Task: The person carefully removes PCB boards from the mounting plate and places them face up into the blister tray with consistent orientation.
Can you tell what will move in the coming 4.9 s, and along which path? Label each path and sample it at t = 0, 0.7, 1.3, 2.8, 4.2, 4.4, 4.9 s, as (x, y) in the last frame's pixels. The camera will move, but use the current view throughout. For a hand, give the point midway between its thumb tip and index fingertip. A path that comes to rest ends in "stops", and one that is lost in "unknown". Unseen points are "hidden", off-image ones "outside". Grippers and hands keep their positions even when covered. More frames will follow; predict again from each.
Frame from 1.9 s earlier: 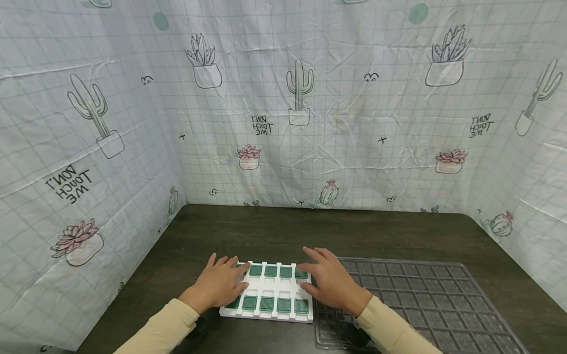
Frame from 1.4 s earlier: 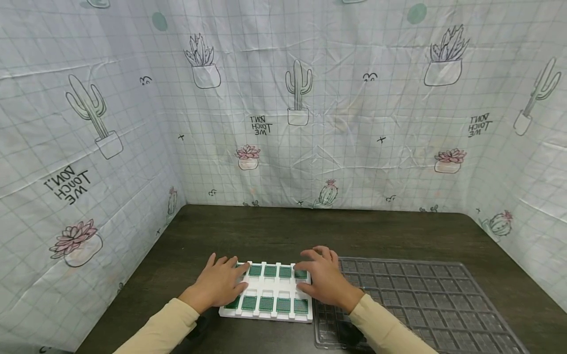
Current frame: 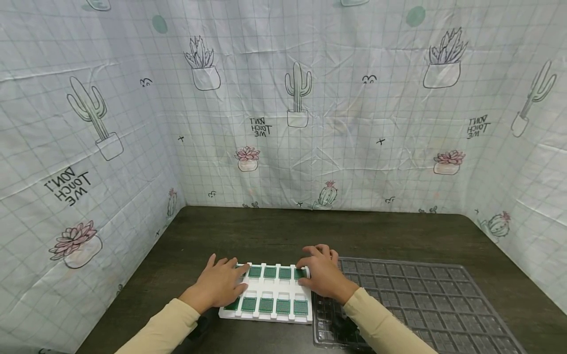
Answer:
small green square PCB: (300, 273) (301, 273) (301, 272) (318, 263) (337, 261) stops
right hand: (301, 276) (300, 275) (301, 275) (318, 266) (338, 263) stops

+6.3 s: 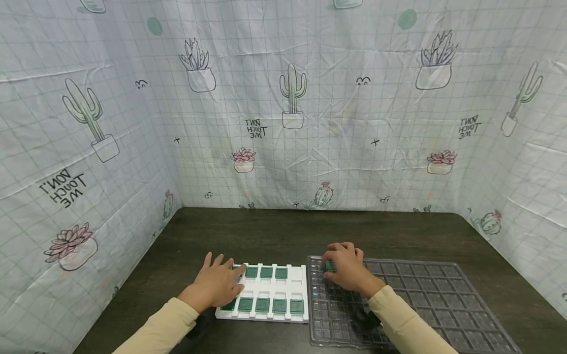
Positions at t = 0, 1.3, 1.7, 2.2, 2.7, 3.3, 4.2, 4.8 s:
right hand: (327, 271) (308, 285) (304, 292) (300, 301) (297, 308) stops

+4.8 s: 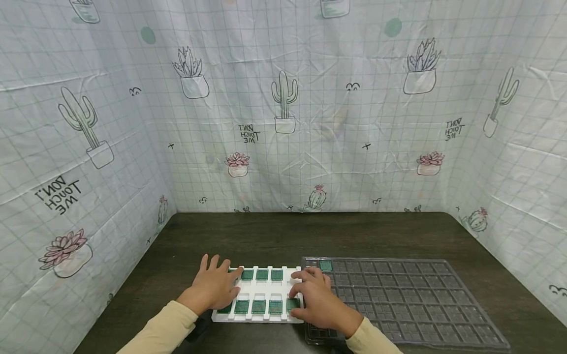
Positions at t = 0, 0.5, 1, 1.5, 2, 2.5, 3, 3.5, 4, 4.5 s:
small green square PCB: (293, 305) (296, 301) (301, 297) (310, 292) (314, 288) (321, 285) (325, 281) (326, 277) (329, 272) (332, 269)
right hand: (294, 309) (296, 307) (301, 302) (308, 295) (313, 292) (318, 288) (323, 285) (325, 279) (328, 276) (330, 273)

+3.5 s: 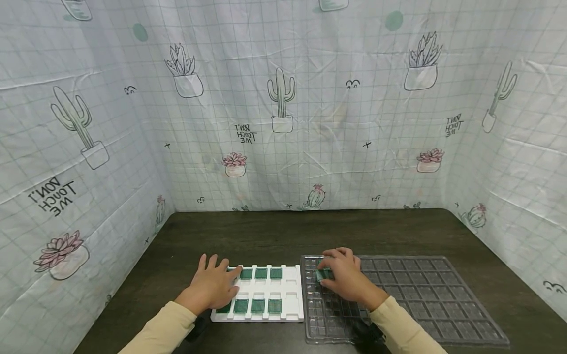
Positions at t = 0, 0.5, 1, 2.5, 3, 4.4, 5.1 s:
small green square PCB: (325, 275) (327, 271) (330, 268) (337, 261) (339, 261) (339, 263) hidden
right hand: (323, 278) (326, 275) (329, 271) (338, 264) (341, 264) (339, 264) (331, 263)

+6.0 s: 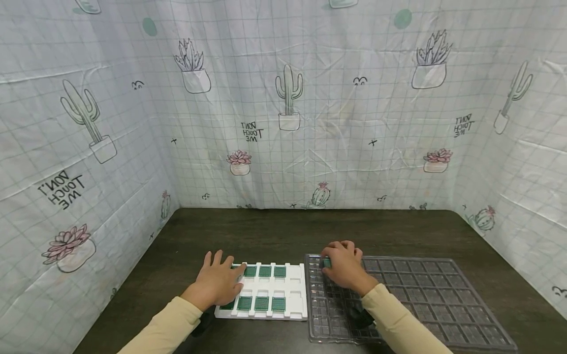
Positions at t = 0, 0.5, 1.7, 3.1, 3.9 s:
right hand: (325, 265) (319, 267) (306, 268) (289, 270) (282, 274)

